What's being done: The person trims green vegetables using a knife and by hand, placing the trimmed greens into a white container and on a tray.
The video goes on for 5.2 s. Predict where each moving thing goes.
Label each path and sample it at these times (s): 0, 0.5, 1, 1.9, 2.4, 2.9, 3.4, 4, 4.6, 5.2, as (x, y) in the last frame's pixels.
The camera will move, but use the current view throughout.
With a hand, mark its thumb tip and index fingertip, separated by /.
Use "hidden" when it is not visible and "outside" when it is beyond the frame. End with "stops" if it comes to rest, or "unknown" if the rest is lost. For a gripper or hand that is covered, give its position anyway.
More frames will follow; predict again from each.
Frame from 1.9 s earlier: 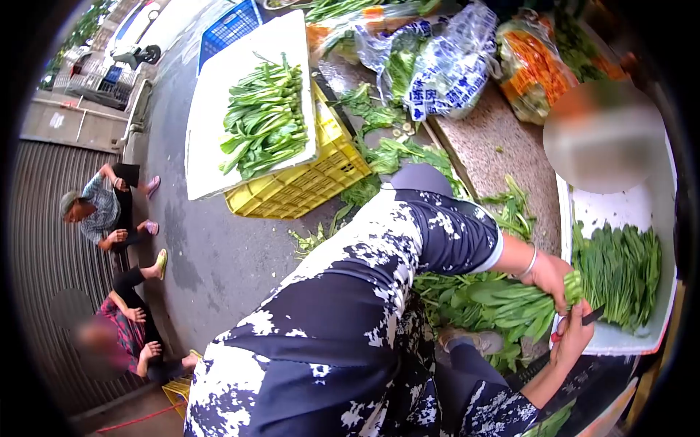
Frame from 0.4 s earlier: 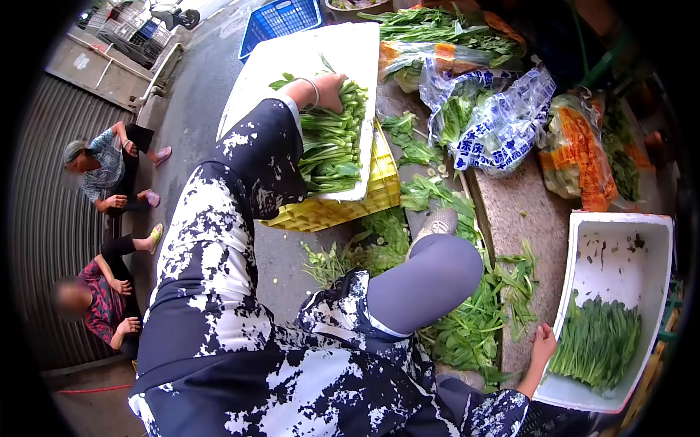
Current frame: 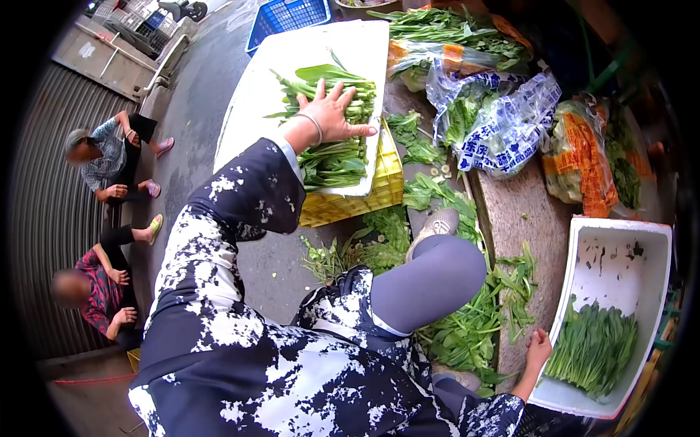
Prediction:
small knife with orange handle: hidden hidden hidden hidden hidden (582, 368) (583, 344) (581, 315) (563, 382) (568, 379)
left hand: (374, 137)/(352, 88) (365, 134)/(344, 90) (328, 97)/(341, 77) (543, 341)/(558, 327) (526, 337)/(542, 324) (519, 343)/(536, 329) (518, 340)/(536, 328) (525, 333)/(541, 320) (553, 363)/(553, 357) (557, 364)/(550, 366)
right hand: (536, 333)/(537, 330) (533, 332)/(535, 330) (553, 353)/(550, 354) (615, 385)/(614, 384) (607, 371)/(607, 377) (579, 372)/(591, 368) (553, 378)/(563, 367) (577, 315)/(578, 318) (565, 369)/(561, 363) (556, 368)/(553, 356)

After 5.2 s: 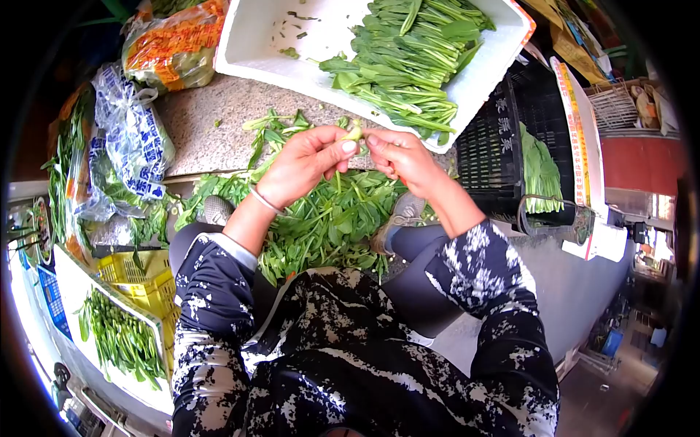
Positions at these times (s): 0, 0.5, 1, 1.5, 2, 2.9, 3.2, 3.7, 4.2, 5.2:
small knife with orange handle: (424, 98) (438, 83) (449, 84) (361, 129) hidden hidden hidden hidden hidden hidden
bunch of thick-stemmed leafy greens: (337, 162) (301, 148) (308, 150) (305, 145) (292, 173) (278, 167) (276, 167) (279, 166) stops
left hand: (351, 145)/(357, 152) (331, 136)/(324, 131) (329, 139)/(324, 123) (338, 132)/(329, 117) (329, 153)/(329, 137) (308, 148)/(308, 127) (307, 147)/(307, 129) (308, 147)/(306, 128) (309, 148)/(307, 130) (312, 149)/(308, 135)
right hand: (371, 137)/(354, 135) (435, 90)/(438, 85) (428, 70)/(424, 76) (366, 107)/(347, 110) (347, 136)/(338, 134) (326, 125)/(320, 131) (328, 125)/(322, 129) (328, 127)/(325, 133) stops

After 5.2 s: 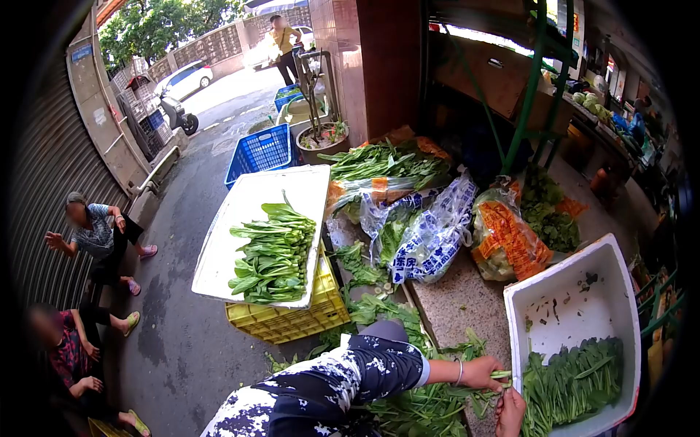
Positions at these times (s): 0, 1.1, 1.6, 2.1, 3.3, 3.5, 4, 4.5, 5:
small knife with orange handle: hidden hidden hidden hidden hidden hidden hidden (573, 414) (573, 432)
bunch of thick-stemmed leafy greens: (479, 380) (484, 385) (494, 384) (494, 387) (480, 391) (479, 391) (491, 385) stops
right hand: (506, 390)/(500, 392) (510, 394)/(505, 391) (513, 396)/(509, 392) (513, 397)/(509, 393) (509, 397)/(500, 403) (506, 397)/(501, 398) (503, 395)/(507, 389) (571, 411)/(578, 409) (576, 418)/(569, 424)

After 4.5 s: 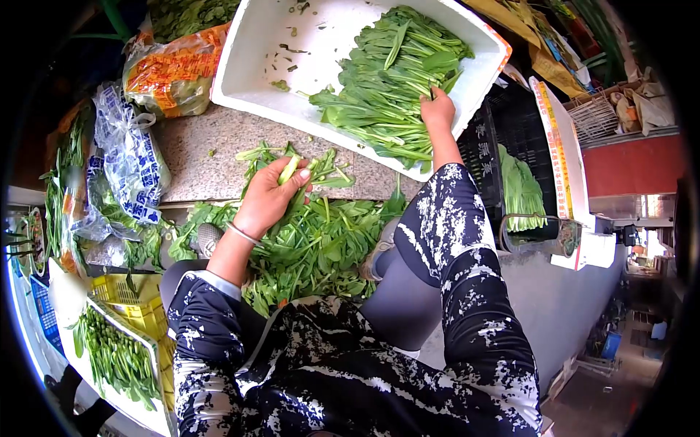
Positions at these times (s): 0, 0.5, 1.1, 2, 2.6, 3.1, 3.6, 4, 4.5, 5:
small knife with orange handle: (433, 96) (458, 114) (380, 175) (452, 126) (479, 108) (424, 140) (362, 183) (361, 189) (358, 176) (355, 162)
bunch of thick-stemmed leafy greens: (283, 186) (288, 182) (313, 189) (298, 180) (295, 183) (309, 177) (308, 191) (311, 242) (296, 203) (307, 207)
left hand: (307, 173)/(308, 168) (317, 173)/(312, 163) (343, 172)/(338, 164) (314, 160)/(318, 153) (325, 175)/(320, 165) (329, 177)/(325, 162) (327, 183)/(317, 169) (334, 201)/(319, 180) (290, 158)/(299, 155) (293, 152)/(308, 149)
right hand: (426, 96)/(432, 88) (441, 100)/(440, 111) (376, 147)/(354, 145) (428, 82)/(431, 92) (459, 95)/(461, 96) (390, 144)/(392, 131) (353, 162)/(338, 156) (351, 168)/(348, 151) (351, 195)/(348, 196) (328, 168)/(329, 162)

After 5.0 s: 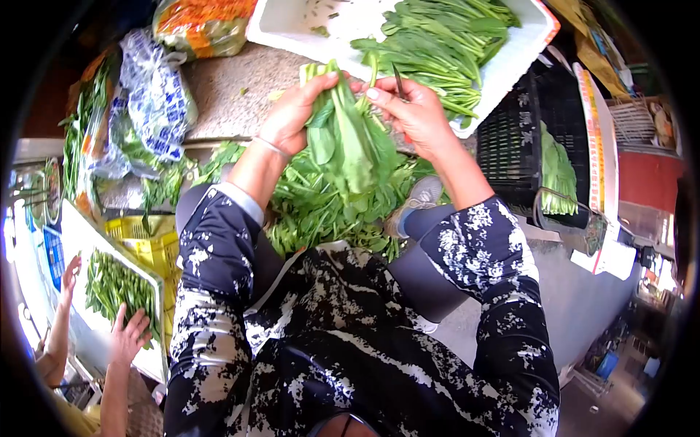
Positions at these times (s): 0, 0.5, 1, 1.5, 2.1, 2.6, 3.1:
small knife with orange handle: (400, 92) (446, 79) (477, 73) (498, 69) (424, 112) hidden hidden
bunch of thick-stemmed leafy greens: (343, 133) (311, 117) (305, 113) (320, 113) (360, 136) (355, 134) (343, 127)
left hand: (335, 74)/(351, 76) (296, 69)/(307, 69) (297, 64)/(303, 67) (352, 87)/(339, 83) (387, 117)/(376, 109) (382, 113)/(381, 111) (377, 107)/(370, 96)
right hand: (371, 92)/(372, 91) (440, 101)/(441, 94) (476, 81)/(482, 80) (487, 62)/(489, 62) (429, 86)/(392, 99) (420, 89)/(411, 86) (473, 71)/(476, 70)

